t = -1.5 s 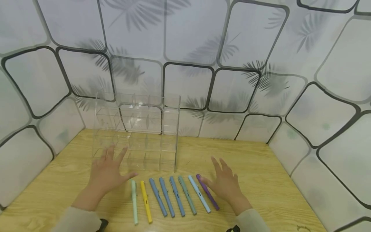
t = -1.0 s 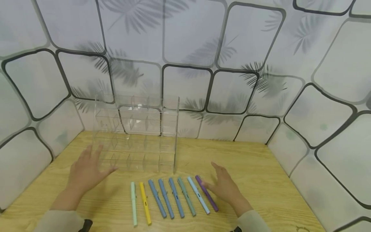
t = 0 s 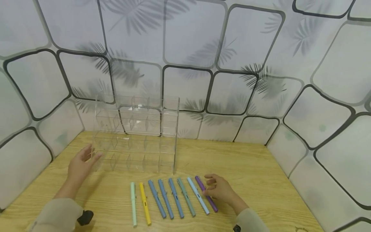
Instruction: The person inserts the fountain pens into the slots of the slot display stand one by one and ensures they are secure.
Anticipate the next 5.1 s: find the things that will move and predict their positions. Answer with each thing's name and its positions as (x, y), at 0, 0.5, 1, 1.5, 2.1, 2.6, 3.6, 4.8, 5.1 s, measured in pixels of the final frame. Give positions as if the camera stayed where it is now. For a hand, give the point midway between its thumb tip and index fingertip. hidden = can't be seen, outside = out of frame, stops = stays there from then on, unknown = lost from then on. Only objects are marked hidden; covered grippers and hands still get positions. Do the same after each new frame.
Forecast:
purple fountain pen: (206, 194) (207, 194) (207, 193) (207, 183) (200, 171) (196, 147) (173, 118) (153, 116) (152, 116)
right hand: (203, 185) (203, 187) (203, 186) (204, 175) (202, 167) (202, 144) (180, 116) (157, 113) (154, 114)

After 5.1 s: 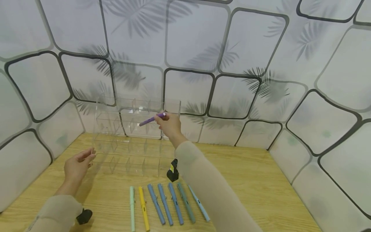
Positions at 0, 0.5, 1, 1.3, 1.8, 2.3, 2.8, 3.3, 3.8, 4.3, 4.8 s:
purple fountain pen: (152, 119) (151, 121) (148, 121) stops

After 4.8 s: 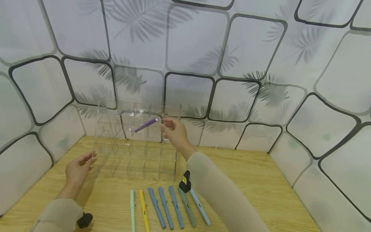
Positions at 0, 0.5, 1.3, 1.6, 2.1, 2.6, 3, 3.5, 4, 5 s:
light blue fountain pen: (199, 206) (199, 206) (199, 206) (199, 206) (199, 206) (199, 205) (200, 203) (196, 193) (190, 165) (183, 125)
right hand: (161, 123) (169, 140) (188, 169) (191, 178) (193, 189) (192, 194) (193, 193) (192, 180) (196, 162) (191, 124)

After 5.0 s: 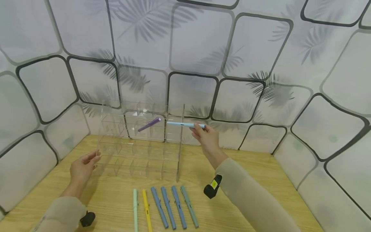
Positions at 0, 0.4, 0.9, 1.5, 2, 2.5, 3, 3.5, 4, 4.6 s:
light blue fountain pen: (186, 124) (178, 122) (169, 123) (166, 125) stops
right hand: (194, 123) (186, 119) (174, 119) (170, 119) (168, 120) (171, 120) stops

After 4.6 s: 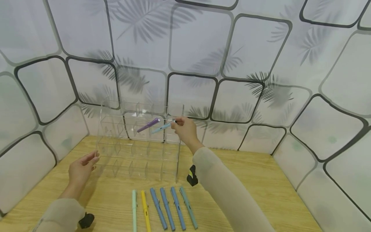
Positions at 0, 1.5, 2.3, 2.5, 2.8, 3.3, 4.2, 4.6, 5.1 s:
gray-green fountain pen: (189, 208) (189, 208) (189, 208) (189, 208) (189, 208) (188, 208) (190, 201) (193, 186) (197, 155)
right hand: (172, 121) (186, 128) (193, 168) (192, 177) (188, 188) (185, 200) (187, 191) (190, 177) (198, 156)

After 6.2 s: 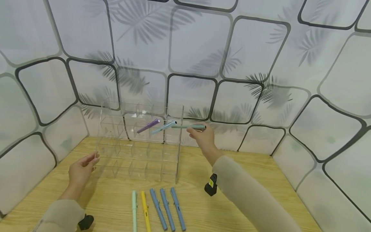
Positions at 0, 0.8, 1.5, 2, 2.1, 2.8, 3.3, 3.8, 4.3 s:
gray-green fountain pen: (188, 127) (180, 127) stops
right hand: (189, 127) (183, 126) (180, 126) (183, 122) (184, 122) (183, 122) (183, 122) (188, 123) (197, 138)

